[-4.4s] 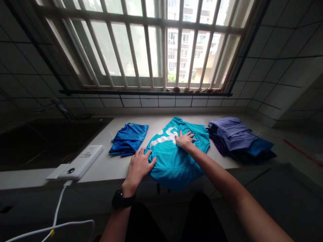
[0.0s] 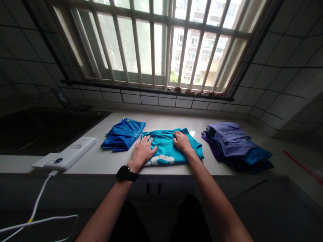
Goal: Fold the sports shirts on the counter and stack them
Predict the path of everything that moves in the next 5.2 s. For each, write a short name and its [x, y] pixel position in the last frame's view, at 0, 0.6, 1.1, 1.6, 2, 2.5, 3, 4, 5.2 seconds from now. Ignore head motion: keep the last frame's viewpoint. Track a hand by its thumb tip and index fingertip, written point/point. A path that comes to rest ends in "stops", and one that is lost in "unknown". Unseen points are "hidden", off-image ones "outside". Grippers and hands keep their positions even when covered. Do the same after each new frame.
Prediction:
turquoise sports shirt with white print: [168, 148] [168, 147] [169, 158] [169, 158] [174, 149] [162, 148] [122, 135] [126, 130] [124, 133]
left hand: [155, 146]/[153, 138] [159, 150]/[152, 147] [146, 188]/[156, 169] [150, 160]/[152, 149] [162, 141]/[161, 130] [154, 147]/[146, 137] [119, 135]/[112, 132] [123, 134]/[122, 133] [125, 136]/[124, 134]
right hand: [175, 138]/[172, 134] [175, 136]/[170, 134] [183, 196]/[165, 181] [183, 169]/[179, 162] [193, 145]/[194, 137] [179, 146]/[177, 142] [131, 119]/[129, 110] [127, 144]/[126, 141] unknown

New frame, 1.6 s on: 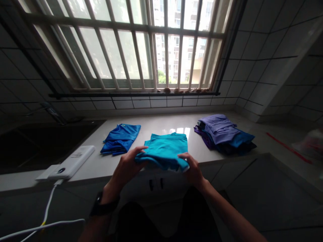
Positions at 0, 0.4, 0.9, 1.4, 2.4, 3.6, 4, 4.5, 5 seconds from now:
turquoise sports shirt with white print: [165, 152] [169, 145] [158, 145] [119, 138] [122, 134] [121, 137] stops
lavender sports shirt: [219, 128] [219, 128] [219, 128] [219, 128] [219, 128] hidden [163, 140] [168, 138] [169, 136]
left hand: [148, 156]/[148, 147] [158, 139]/[156, 130] [150, 145]/[142, 138] [116, 139]/[109, 138] [120, 138]/[119, 138] [122, 140]/[120, 139] [121, 141]/[121, 139] [154, 139]/[152, 136] [151, 132]/[153, 131]
right hand: [179, 161]/[175, 155] [185, 138]/[186, 131] [174, 141]/[171, 138] [125, 122]/[123, 115] [125, 146]/[124, 144] unknown

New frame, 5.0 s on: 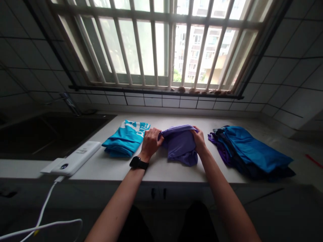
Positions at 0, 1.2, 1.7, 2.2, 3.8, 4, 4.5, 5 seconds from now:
lavender sports shirt: [180, 144] [181, 144] [178, 139] [179, 144] [181, 170] [183, 167] [178, 177] [184, 170]
left hand: [160, 135]/[162, 134] [164, 138]/[165, 136] [149, 132]/[144, 123] [155, 132]/[153, 124] [164, 144]/[156, 150] [167, 134]/[165, 138] [171, 170]/[169, 171] [167, 150]/[164, 152]
right hand: [188, 128]/[188, 129] [191, 133]/[191, 128] [197, 126]/[201, 130] [193, 128]/[195, 125] [197, 126]/[197, 127] [188, 132]/[187, 131] [189, 128]/[189, 129] [185, 130]/[184, 131]

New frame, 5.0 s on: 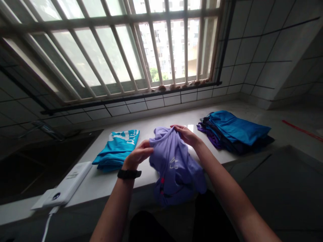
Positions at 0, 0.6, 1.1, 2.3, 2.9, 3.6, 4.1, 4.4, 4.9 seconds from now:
lavender sports shirt: [175, 165] [175, 168] [174, 169] [167, 164] [173, 164] stops
left hand: [155, 152]/[154, 154] [165, 152]/[161, 146] [158, 167]/[159, 157] [153, 142]/[154, 140] [152, 141]/[153, 138] [152, 141]/[153, 138] [152, 143]/[154, 140] [157, 144]/[159, 141] [132, 146]/[132, 140]
right hand: [172, 127]/[171, 128] [177, 120]/[176, 120] [183, 117]/[181, 116] [182, 128]/[177, 124] [198, 138]/[193, 132] [176, 135]/[173, 131] [177, 133]/[175, 129] [175, 134]/[171, 135] [175, 135]/[171, 136]

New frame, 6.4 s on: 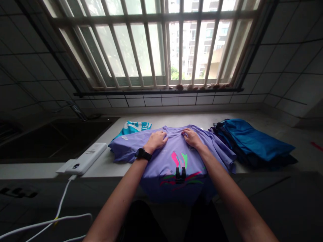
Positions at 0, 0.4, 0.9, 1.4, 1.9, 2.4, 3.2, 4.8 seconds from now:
right hand: [185, 135]/[180, 135] [190, 132]/[188, 129] [194, 132]/[194, 128] [223, 130]/[218, 129] [231, 132]/[226, 122] unknown

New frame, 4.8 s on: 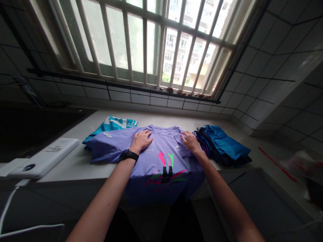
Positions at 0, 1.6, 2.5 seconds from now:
right hand: [180, 137]/[178, 135] [174, 139]/[174, 134] [174, 140]/[174, 134]

